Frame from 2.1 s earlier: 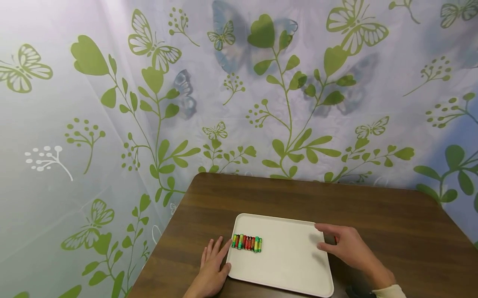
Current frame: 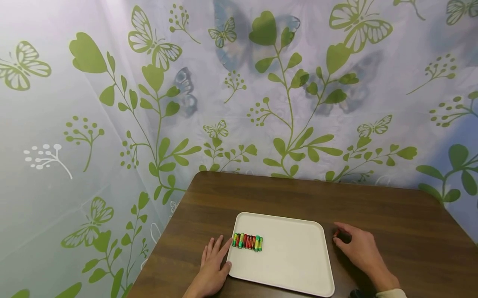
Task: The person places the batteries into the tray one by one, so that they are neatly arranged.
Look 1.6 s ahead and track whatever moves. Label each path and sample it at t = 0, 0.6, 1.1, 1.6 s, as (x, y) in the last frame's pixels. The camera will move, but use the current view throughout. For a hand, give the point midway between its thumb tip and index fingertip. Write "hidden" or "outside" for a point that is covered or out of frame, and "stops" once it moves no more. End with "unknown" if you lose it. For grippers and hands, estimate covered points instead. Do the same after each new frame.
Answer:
red and black battery: (336, 233) (300, 235) (271, 240) (263, 243)
right hand: (338, 232) (303, 235) (274, 239) (266, 244)

